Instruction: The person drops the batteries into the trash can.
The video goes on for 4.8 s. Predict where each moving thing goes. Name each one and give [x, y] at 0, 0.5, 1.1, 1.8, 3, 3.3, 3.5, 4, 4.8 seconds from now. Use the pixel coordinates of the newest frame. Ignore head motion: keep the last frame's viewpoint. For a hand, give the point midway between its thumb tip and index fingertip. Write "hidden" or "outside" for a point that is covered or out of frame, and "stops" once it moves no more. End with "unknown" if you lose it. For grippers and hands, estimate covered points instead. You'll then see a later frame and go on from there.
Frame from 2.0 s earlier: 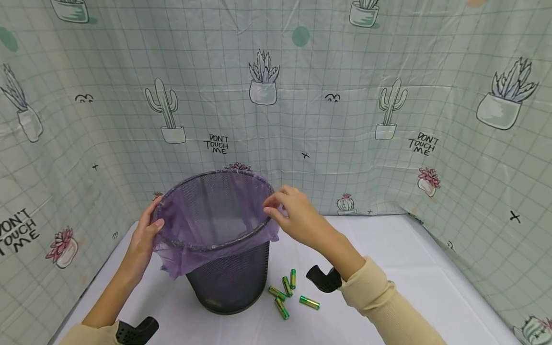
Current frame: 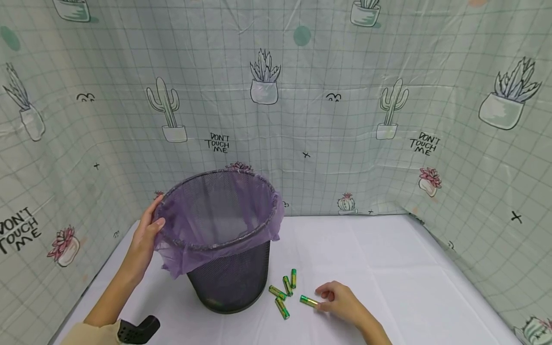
green and gold battery: [310, 302] [310, 301] [310, 300] [312, 291] [295, 236] [284, 220] [276, 213] [261, 213] [261, 209]
right hand: [317, 299] [317, 304] [317, 302] [316, 287] [299, 233] [287, 215] [277, 209] [261, 208] [262, 211]

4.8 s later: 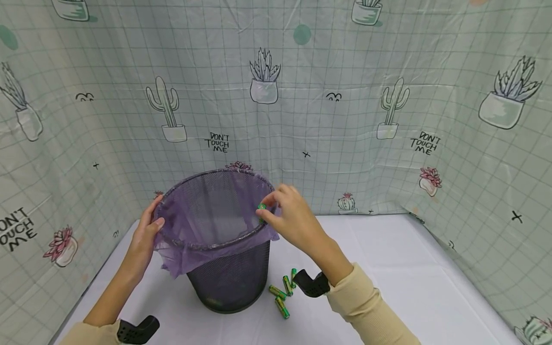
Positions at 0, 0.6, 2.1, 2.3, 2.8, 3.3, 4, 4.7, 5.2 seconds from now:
green and gold battery: [282, 308] [282, 308] [282, 308] [282, 308] [282, 308] [280, 305] [280, 309] [285, 309] [292, 288]
right hand: [262, 210] [269, 209] [295, 269] [293, 280] [286, 298] [284, 307] [287, 311] [292, 307] [298, 284]

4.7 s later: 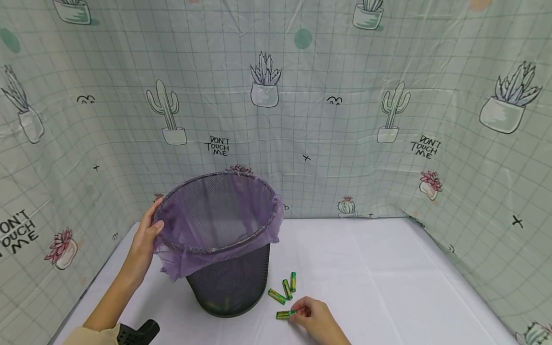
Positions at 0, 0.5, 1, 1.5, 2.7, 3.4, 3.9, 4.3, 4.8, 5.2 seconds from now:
green and gold battery: [285, 314] [293, 293] [292, 251] [269, 217] hidden hidden hidden hidden hidden hidden
right hand: [292, 312] [299, 288] [297, 247] [275, 215] [273, 213] [294, 238] [298, 259] [296, 274] [296, 280] [299, 283]

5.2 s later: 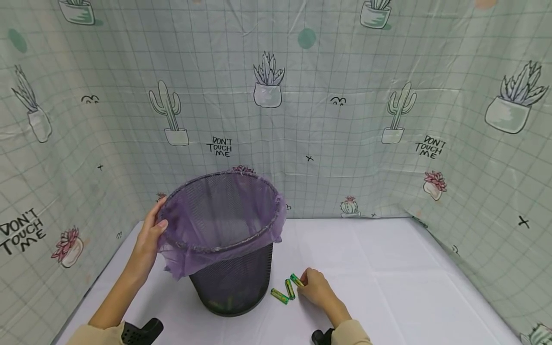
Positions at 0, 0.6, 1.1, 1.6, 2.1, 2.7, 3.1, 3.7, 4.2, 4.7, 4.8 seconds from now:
green and gold battery: [298, 282] [298, 283] [298, 279] [297, 261] [292, 234] [281, 215] [270, 222] hidden hidden hidden hidden
right hand: [302, 283] [302, 285] [301, 278] [298, 257] [292, 231] [277, 212] [267, 219] [273, 220] [294, 231] [300, 263] [301, 267]

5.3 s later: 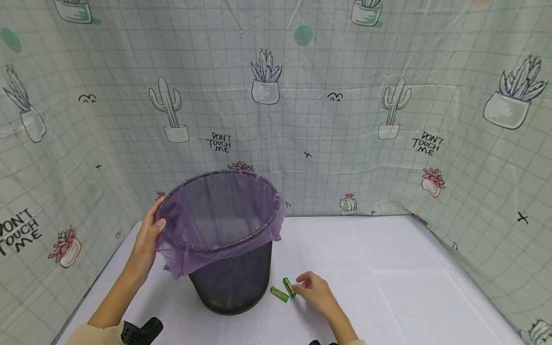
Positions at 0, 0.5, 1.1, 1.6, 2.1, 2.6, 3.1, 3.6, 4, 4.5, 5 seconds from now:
green and gold battery: [289, 287] [289, 286] [291, 285] [290, 287] [291, 286] [289, 273] [288, 246] [278, 214] [263, 212] [264, 210] hidden
right hand: [297, 283] [297, 290] [297, 290] [298, 291] [298, 284] [294, 268] [294, 241] [285, 210] [268, 208] stops

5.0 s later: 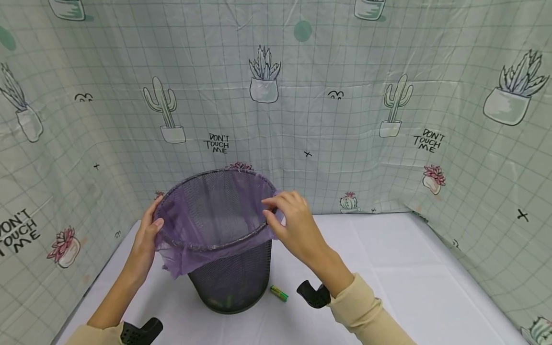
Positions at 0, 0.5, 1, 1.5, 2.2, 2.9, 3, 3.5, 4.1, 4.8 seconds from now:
green and gold battery: [279, 293] [279, 293] [279, 293] [279, 293] [279, 294] [279, 293] [279, 293] [279, 278] [281, 242] [254, 224]
right hand: [267, 208] [286, 217] [287, 250] [286, 280] [286, 295] [287, 294] [286, 292] [285, 275] [287, 238] [258, 220]

